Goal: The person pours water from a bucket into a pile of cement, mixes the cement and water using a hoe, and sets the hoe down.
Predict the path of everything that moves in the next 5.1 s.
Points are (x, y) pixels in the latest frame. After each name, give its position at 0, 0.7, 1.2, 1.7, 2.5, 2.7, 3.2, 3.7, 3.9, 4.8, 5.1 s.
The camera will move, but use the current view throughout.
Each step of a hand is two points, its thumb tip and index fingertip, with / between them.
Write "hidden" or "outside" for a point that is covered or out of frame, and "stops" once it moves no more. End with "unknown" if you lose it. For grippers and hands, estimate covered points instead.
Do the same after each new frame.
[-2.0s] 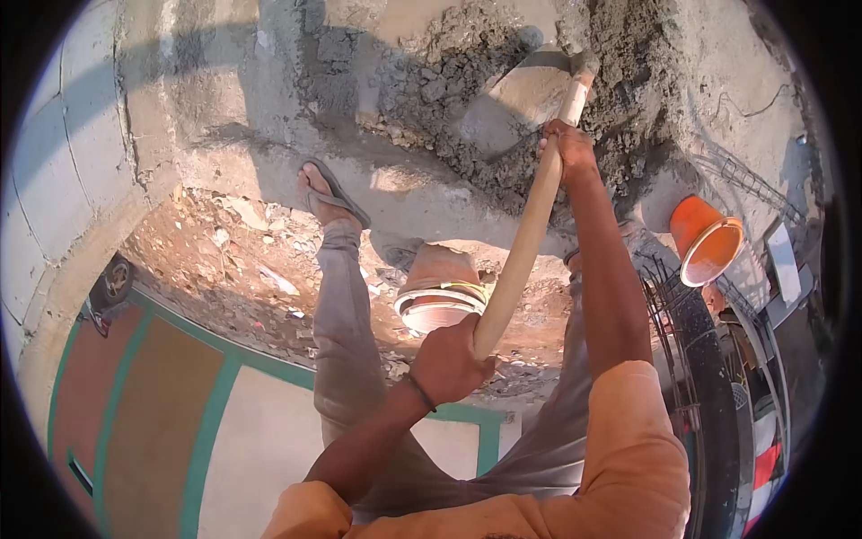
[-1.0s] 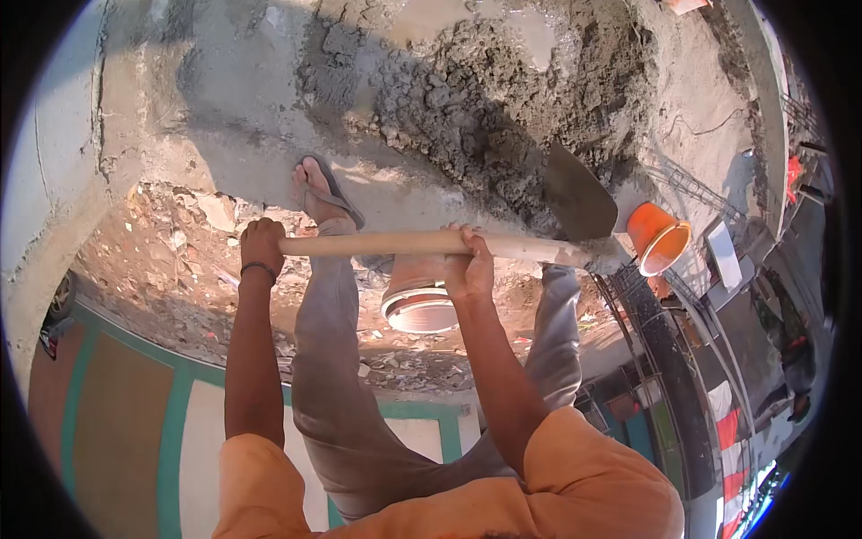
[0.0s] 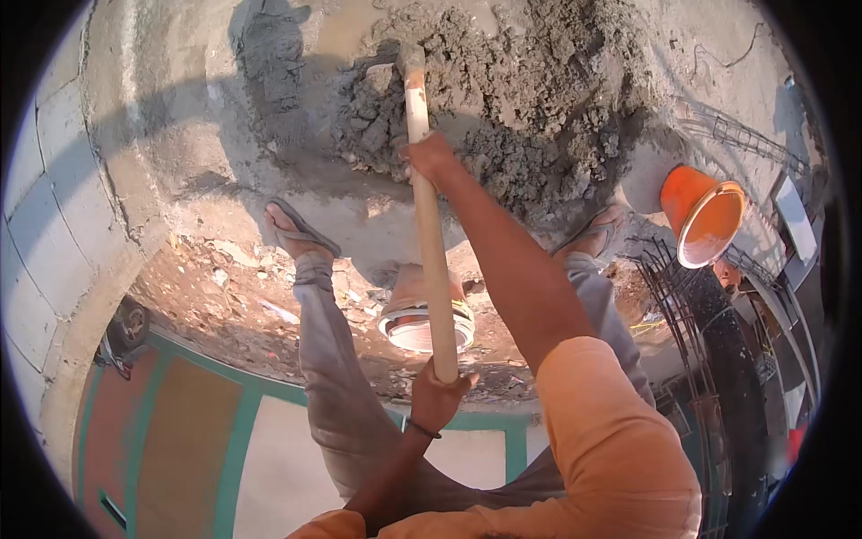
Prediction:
hoe with wooden handle: (424, 191) (512, 170) (379, 231) (394, 224) (462, 206) (444, 232) (358, 285) (514, 138) (541, 84) (392, 218) (386, 260)
left hand: (471, 376)/(454, 367) (492, 346)/(474, 327) (261, 279)/(264, 272) (305, 394)/(296, 379) (468, 408)/(443, 387) (353, 420)/(343, 388) (246, 306)/(246, 299) (494, 358)/(475, 332) (541, 299)/(522, 282) (262, 243)/(264, 234) (261, 359)/(260, 349)
right hand: (403, 154)/(412, 151) (508, 106)/(515, 110) (417, 206)/(424, 201) (417, 175)/(421, 180) (449, 151)/(458, 154) (469, 168)/(473, 171) (378, 264)/(391, 259) (501, 62)/(509, 67) (518, 30)/(524, 36) (419, 205)/(432, 203) (427, 207)/(435, 207)

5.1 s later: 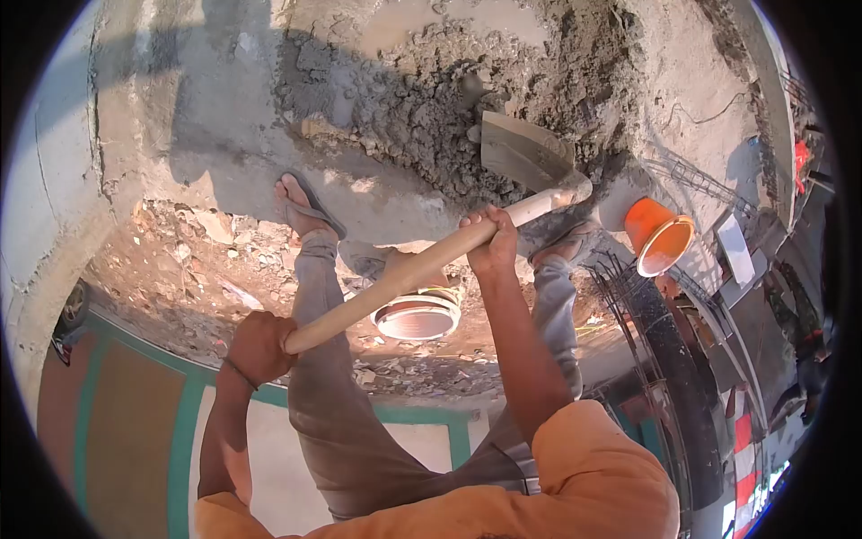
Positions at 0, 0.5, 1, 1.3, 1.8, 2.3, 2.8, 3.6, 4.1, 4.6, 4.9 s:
hoe with wooden handle: (461, 243) (618, 163) (521, 222) (553, 207) (521, 212) (506, 116) (512, 266) (466, 54) (470, 198) (560, 117) (361, 23)
left hand: (303, 339)/(301, 328) (571, 309)/(560, 293) (480, 356)/(471, 349) (488, 340)/(479, 328) (506, 359)/(492, 348) (486, 263)/(466, 250) (492, 400)/(478, 391) (414, 168)/(412, 147) (479, 325)/(472, 315) (478, 236)/(472, 222) (364, 133)/(359, 125)
right hand: (489, 203)/(491, 205) (615, 103)/(617, 106) (522, 180)/(540, 181) (567, 166)/(585, 168) (507, 205)/(515, 206) (498, 76)/(505, 85) (496, 251)/(503, 248) (469, 7)/(479, 16) (458, 161)/(474, 160) (564, 50)/(581, 51) outside

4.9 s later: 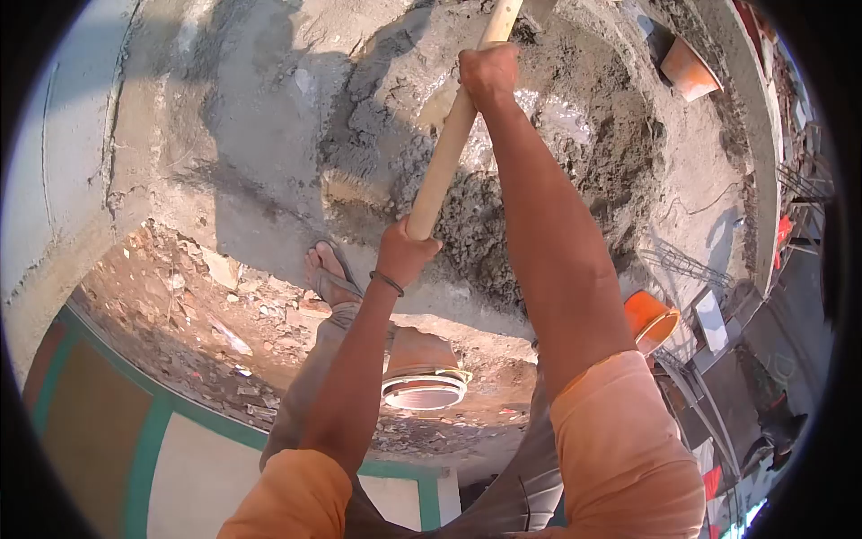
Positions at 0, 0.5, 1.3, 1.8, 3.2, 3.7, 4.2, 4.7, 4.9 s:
hoe with wooden handle: (461, 119) (505, 165) (601, 267) (474, 221) (446, 278) (530, 282) (413, 274) (562, 333) (614, 271)
left hand: (443, 239)/(433, 226) (484, 303)/(471, 288) (508, 356)/(504, 345) (459, 357)/(449, 340) (476, 394)/(465, 382) (479, 396)/(470, 387) (453, 396)/(440, 383) (537, 453)/(527, 443) (559, 371)/(552, 359)
right hand: (472, 54)/(499, 55) (489, 117)/(499, 123) (618, 231)/(626, 229) (466, 182)/(479, 188) (431, 247)/(444, 237) (524, 249)/(537, 241) (395, 238)/(405, 240) (559, 342)/(566, 329) (630, 235)/(631, 228)

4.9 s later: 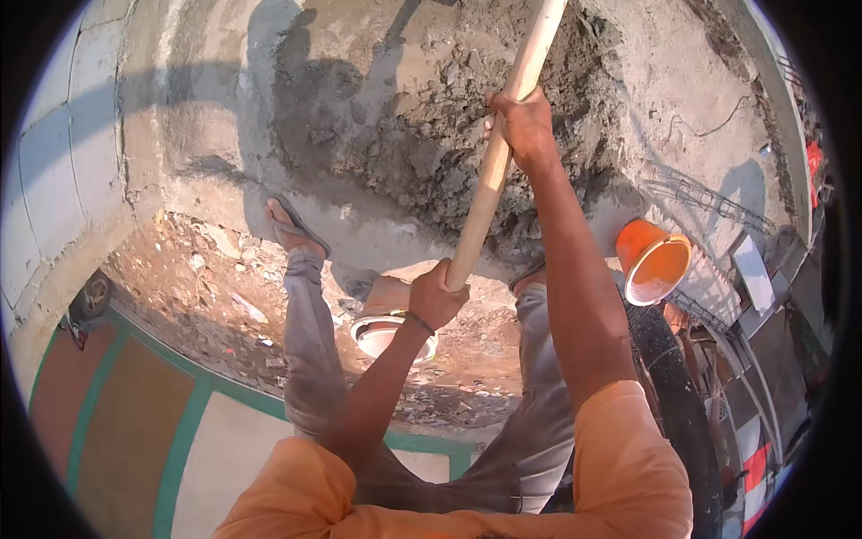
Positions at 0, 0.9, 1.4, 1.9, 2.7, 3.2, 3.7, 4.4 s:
hoe with wooden handle: (497, 155) (339, 268) (403, 237) (393, 115) (539, 153) (425, 282) (399, 288) (463, 184)
left hand: (468, 291)/(458, 276) (262, 297)/(263, 293) (350, 353)/(346, 337) (430, 254)/(412, 248) (521, 308)/(504, 291) (323, 360)/(326, 346) (312, 390)/(308, 378) (496, 329)/(481, 324)
right hand: (490, 104)/(504, 100) (352, 256)/(360, 253) (414, 192)/(420, 194) (379, 81)/(387, 84) (528, 117)/(533, 121) (449, 249)/(454, 247) (413, 252)/(416, 254) (449, 146)/(462, 146)

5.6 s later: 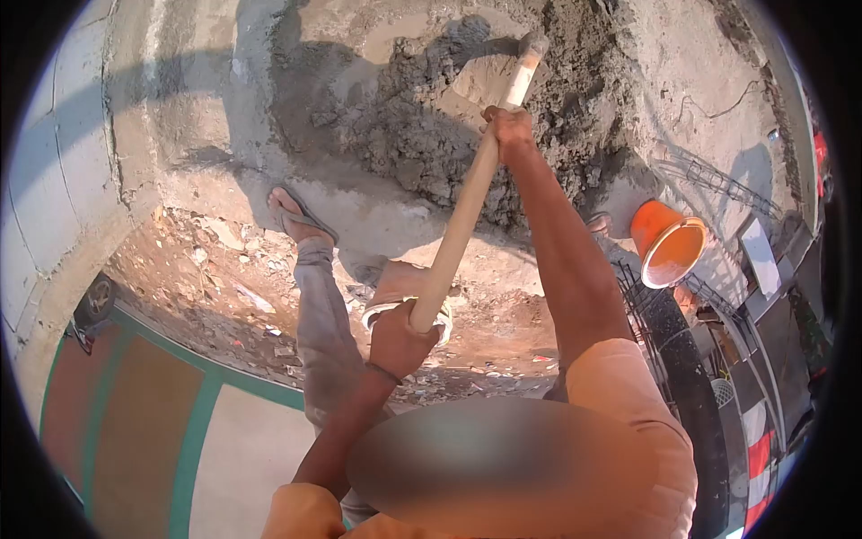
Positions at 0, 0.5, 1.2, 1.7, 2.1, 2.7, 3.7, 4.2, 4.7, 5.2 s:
hoe with wooden handle: (485, 162) (522, 223) (365, 265) (534, 144) (514, 233) (367, 255) (540, 229) (403, 250) (495, 181) (503, 202)
left hand: (445, 329)/(427, 308) (517, 378)/(499, 361) (240, 282)/(242, 276) (514, 325)/(499, 307) (495, 393)/(478, 375) (242, 254)/(246, 249) (503, 391)/(492, 375) (253, 270)/(257, 268) (483, 372)/(466, 355) (482, 369)/(464, 357)
right hand: (489, 111)/(492, 114) (511, 179)/(518, 181) (386, 248)/(399, 244) (518, 79)/(531, 82) (511, 187)/(514, 189) (393, 247)/(401, 243) (539, 187)/(541, 192) (432, 234)/(438, 233) (487, 125)/(491, 129) (500, 158)/(502, 162)

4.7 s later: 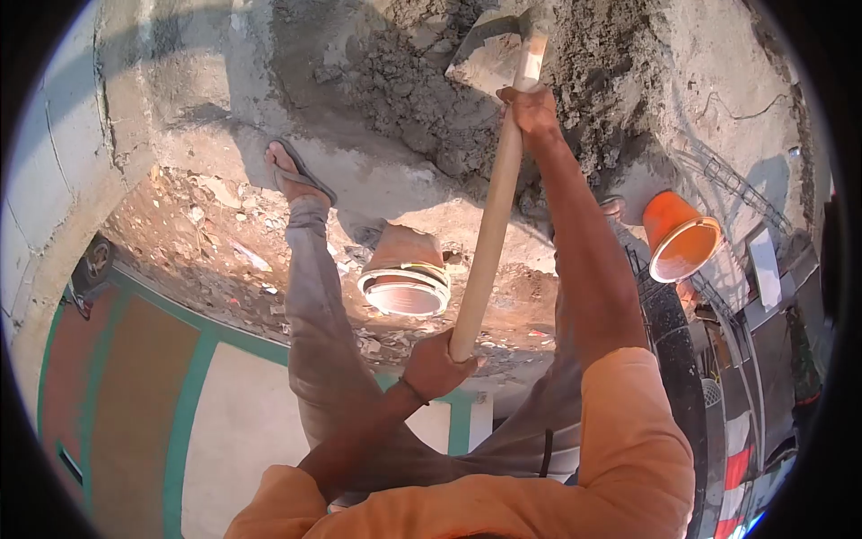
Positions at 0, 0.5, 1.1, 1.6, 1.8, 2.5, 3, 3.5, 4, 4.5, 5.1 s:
hoe with wooden handle: (509, 151) (516, 174) (380, 204) (483, 97) (481, 21) (570, 71) (502, 201) (382, 240) (543, 63) (500, 160) (370, 221)
left hand: (479, 357)/(462, 336) (479, 354)/(460, 338) (243, 197)/(246, 191) (436, 310)/(421, 292) (453, 242)/(438, 227) (530, 275)/(512, 259) (403, 344)/(391, 318) (240, 257)/(243, 251) (523, 265)/(503, 241) (489, 342)/(470, 326) (242, 242)/(244, 237)
right hand: (505, 90)/(508, 94) (515, 126)/(517, 130) (417, 196)/(424, 195) (485, 41)/(491, 49) outside (557, 11)/(573, 14) (518, 156)/(518, 160) (427, 215)/(434, 213) outside/(531, 5) (489, 115)/(496, 120) (399, 197)/(408, 197)

